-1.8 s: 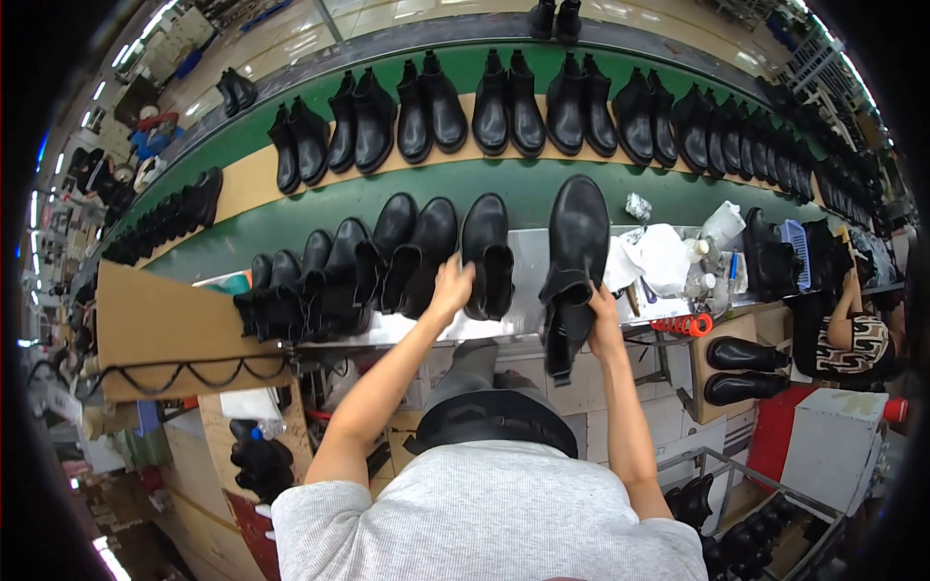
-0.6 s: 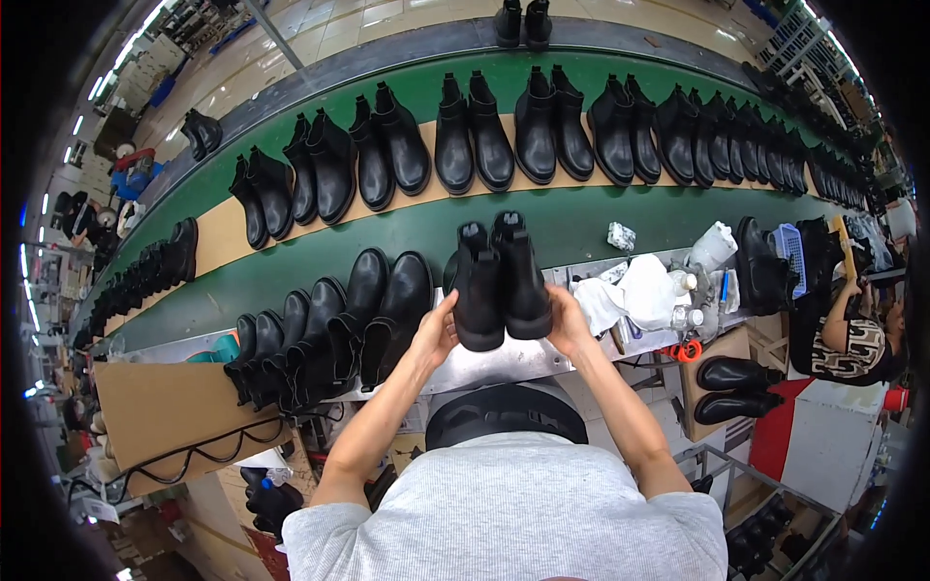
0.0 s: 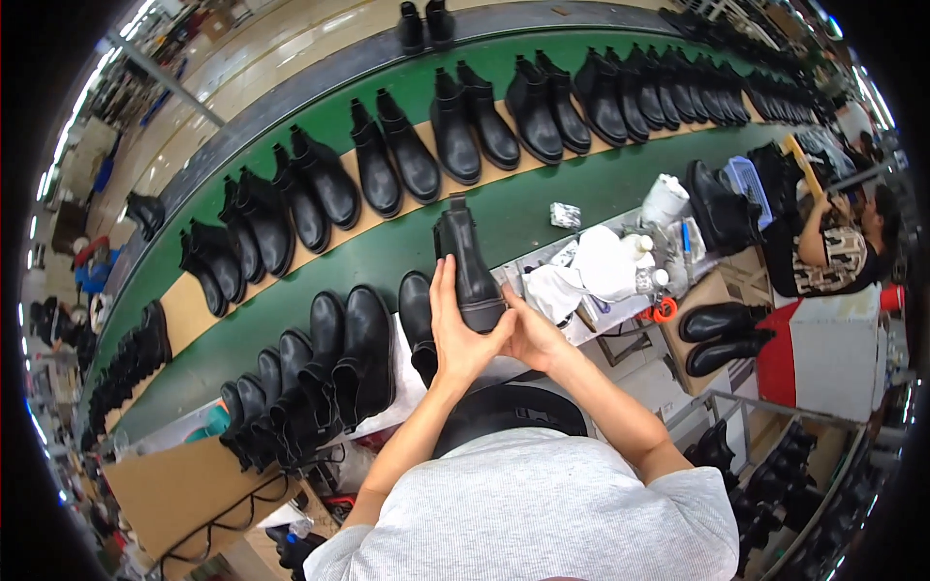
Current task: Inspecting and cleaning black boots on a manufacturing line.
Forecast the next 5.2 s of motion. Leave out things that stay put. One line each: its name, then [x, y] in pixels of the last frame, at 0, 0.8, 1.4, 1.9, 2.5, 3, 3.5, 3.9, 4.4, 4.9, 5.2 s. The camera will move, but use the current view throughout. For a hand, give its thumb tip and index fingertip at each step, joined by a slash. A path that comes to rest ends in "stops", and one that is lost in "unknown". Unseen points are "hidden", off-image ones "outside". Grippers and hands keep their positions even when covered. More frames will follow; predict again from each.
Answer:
black ankle boot: [469, 267] [468, 263] [466, 259] [475, 257] [485, 266] [472, 259] [478, 261] [479, 256] [507, 265] [516, 269] [523, 267]
white cleaning cloth: [552, 292] [548, 297] [565, 312] [636, 288] [586, 322] [602, 292] [557, 304] [557, 304] [557, 304] hidden hidden
white cleaning cloth: [604, 263] [604, 263] [604, 263] [604, 263] [604, 263] [604, 263] [615, 265] [636, 318] [598, 356] [577, 334] [584, 315]
small cream plastic bottle: [636, 245] [636, 245] [636, 245] [636, 245] [621, 264] [637, 250] stops
right hand: [509, 288]/[483, 307] [546, 285]/[563, 274] [576, 294]/[572, 277] [661, 255]/[654, 247] [601, 302]/[603, 278] [611, 266]/[618, 246] [590, 274]/[587, 242] [660, 299]/[664, 290] [619, 341]/[629, 311] [561, 299]/[552, 239] [552, 285]/[561, 232]

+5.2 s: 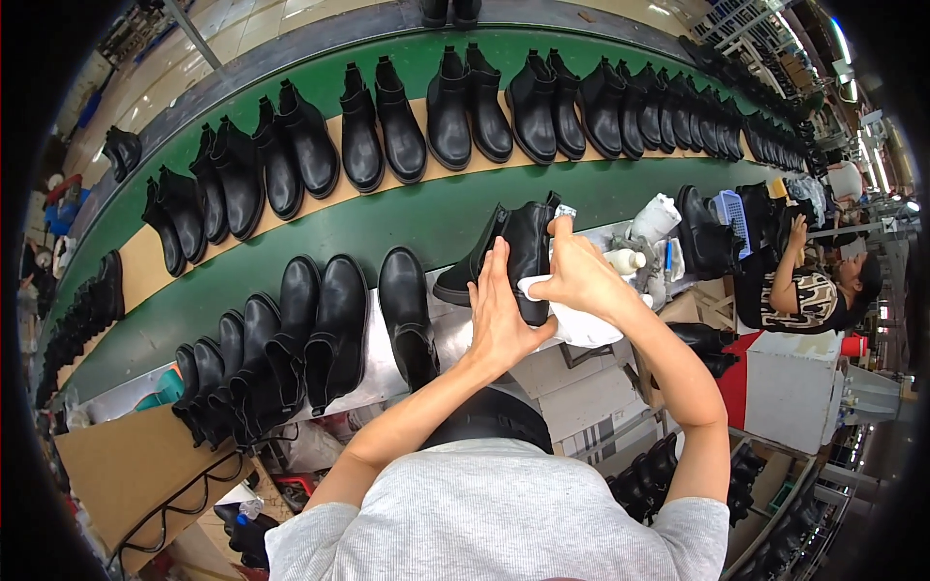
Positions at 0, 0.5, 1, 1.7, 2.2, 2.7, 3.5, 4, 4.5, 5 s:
black ankle boot: [517, 261] [517, 261] [525, 263] [507, 256] [503, 250] [515, 249] [518, 256] [508, 252] [461, 229] [482, 232]
white cleaning cloth: [580, 320] [581, 312] [584, 316] [561, 313] [554, 312] [565, 295] [573, 310] [557, 308] [526, 331] [491, 321]
left hand: [552, 324]/[497, 241] [552, 327]/[500, 243] [553, 330]/[508, 246] [526, 323]/[468, 226] [517, 318]/[460, 214] [537, 314]/[480, 221] [546, 319]/[485, 231] [530, 315]/[464, 221] [486, 286]/[406, 205] [501, 291]/[427, 205]
right hand: [544, 284]/[559, 231] [548, 290]/[552, 239] [548, 297]/[555, 246] [537, 295]/[513, 250] [533, 291]/[504, 242] [534, 262]/[531, 243] [536, 279]/[538, 251] [534, 285]/[515, 244] [519, 301]/[510, 273] [530, 285]/[551, 275]

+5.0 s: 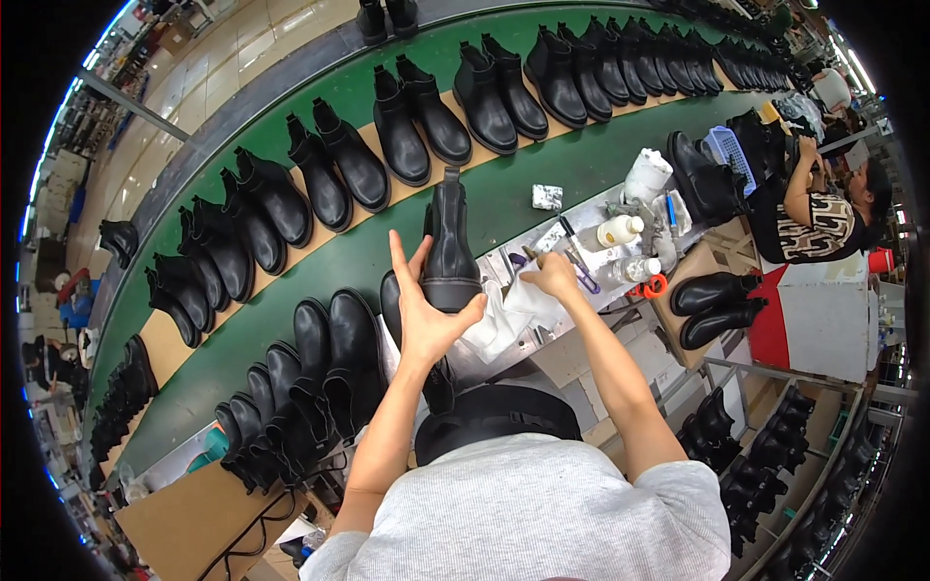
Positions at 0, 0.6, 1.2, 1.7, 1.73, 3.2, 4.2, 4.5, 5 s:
black ankle boot: [449, 247] [448, 249] [454, 249] [477, 257] [480, 258] [515, 252] [472, 251] stops
white cleaning cloth: [535, 301] [569, 270] [585, 294] [620, 253] [620, 254] [564, 297] [536, 301] [542, 302] [547, 303]
left hand: [482, 301]/[389, 234] [481, 302]/[391, 235] [494, 305]/[408, 231] [518, 312]/[437, 237] [517, 313]/[434, 240] [562, 312]/[477, 245] [511, 315]/[418, 231] [519, 311]/[430, 233] [517, 310]/[428, 234]
right hand: [529, 277]/[549, 262] [597, 283]/[581, 279] [601, 276]/[608, 254] [633, 232]/[634, 215] [629, 232]/[635, 211] [550, 274]/[546, 262] [495, 280]/[487, 254] [516, 273]/[492, 254] [511, 280]/[491, 256]

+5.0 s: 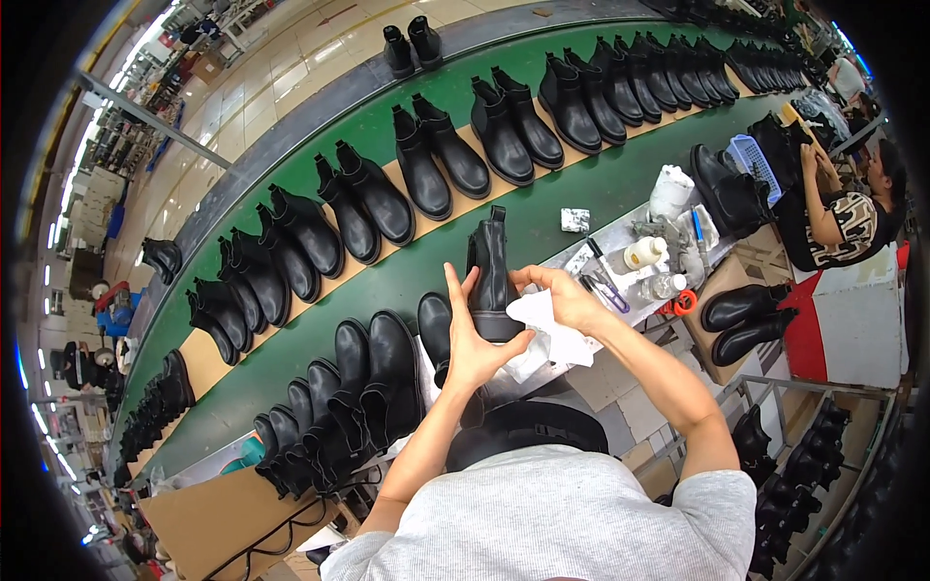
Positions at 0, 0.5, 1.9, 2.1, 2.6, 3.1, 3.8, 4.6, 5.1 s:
black ankle boot: [436, 334] [436, 334] [436, 334] [457, 359] [450, 354] [405, 378] [447, 347] [138, 365] [175, 373]
black ankle boot: [491, 276] [464, 267] [502, 329] [505, 335] [518, 328] [547, 315] [497, 317] [152, 343] [188, 356]
white cleaning cloth: [554, 327] [500, 299] [580, 283] [588, 277] stops
left hand: [528, 334]/[441, 266] [501, 321]/[416, 261] [476, 389]/[469, 381] [462, 322]/[416, 309] [451, 324]/[419, 307] [362, 332]/[400, 285] [501, 362]/[496, 366] [155, 358]/[154, 359] [190, 392]/[185, 393]
right hand: [523, 306]/[505, 283] [488, 288]/[479, 273] [616, 272]/[619, 243] [481, 309]/[512, 261] [498, 302]/[508, 258] [551, 253]/[506, 240] [520, 313]/[524, 306] [520, 354]/[510, 311] [510, 338]/[506, 296]

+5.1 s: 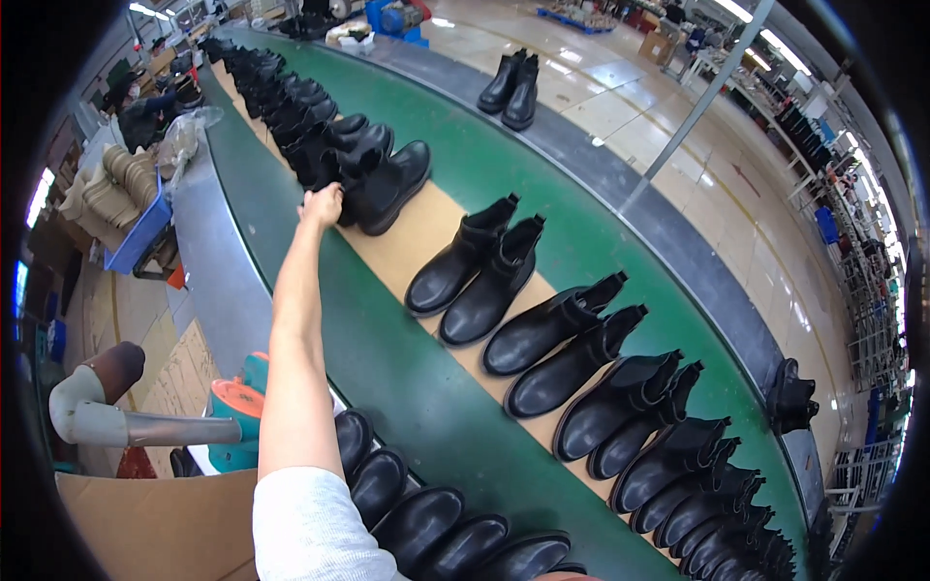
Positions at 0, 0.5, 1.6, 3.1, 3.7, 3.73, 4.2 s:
black ankle boot: [389, 187] [374, 206] stops
black ankle boot: [491, 288] [491, 288] outside outside outside outside outside
black ankle boot: [455, 261] [455, 261] outside outside outside outside outside
left hand: [329, 198]/[325, 182] [359, 196]/[357, 186] outside outside outside outside outside
right hand: outside/[581, 576] outside outside outside outside outside outside

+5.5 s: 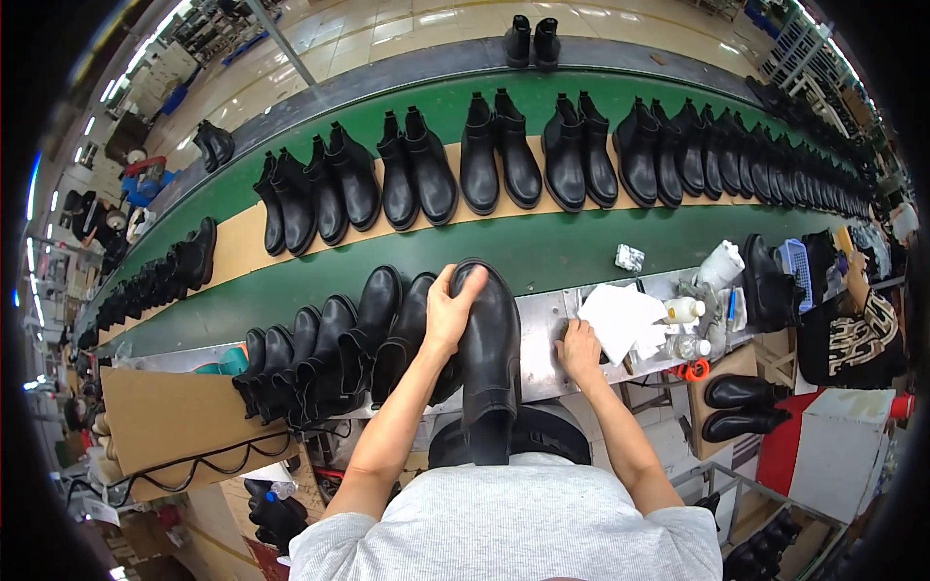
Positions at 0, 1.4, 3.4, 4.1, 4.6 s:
black ankle boot: [488, 356] [499, 359] [425, 330] [479, 321] [485, 329]
black ankle boot: [411, 334] [411, 334] [590, 343] [532, 323] [526, 325]
small brown rubber block: [565, 333] [517, 267] hidden hidden hidden
left hand: [479, 274]/[483, 277] [444, 268]/[481, 272] [423, 281]/[477, 262] [484, 282]/[450, 270] [455, 340]/[464, 340]
right hand: [559, 341]/[574, 328] [503, 271]/[501, 251] [588, 307]/[541, 306] [529, 296]/[536, 316] [549, 324]/[537, 330]

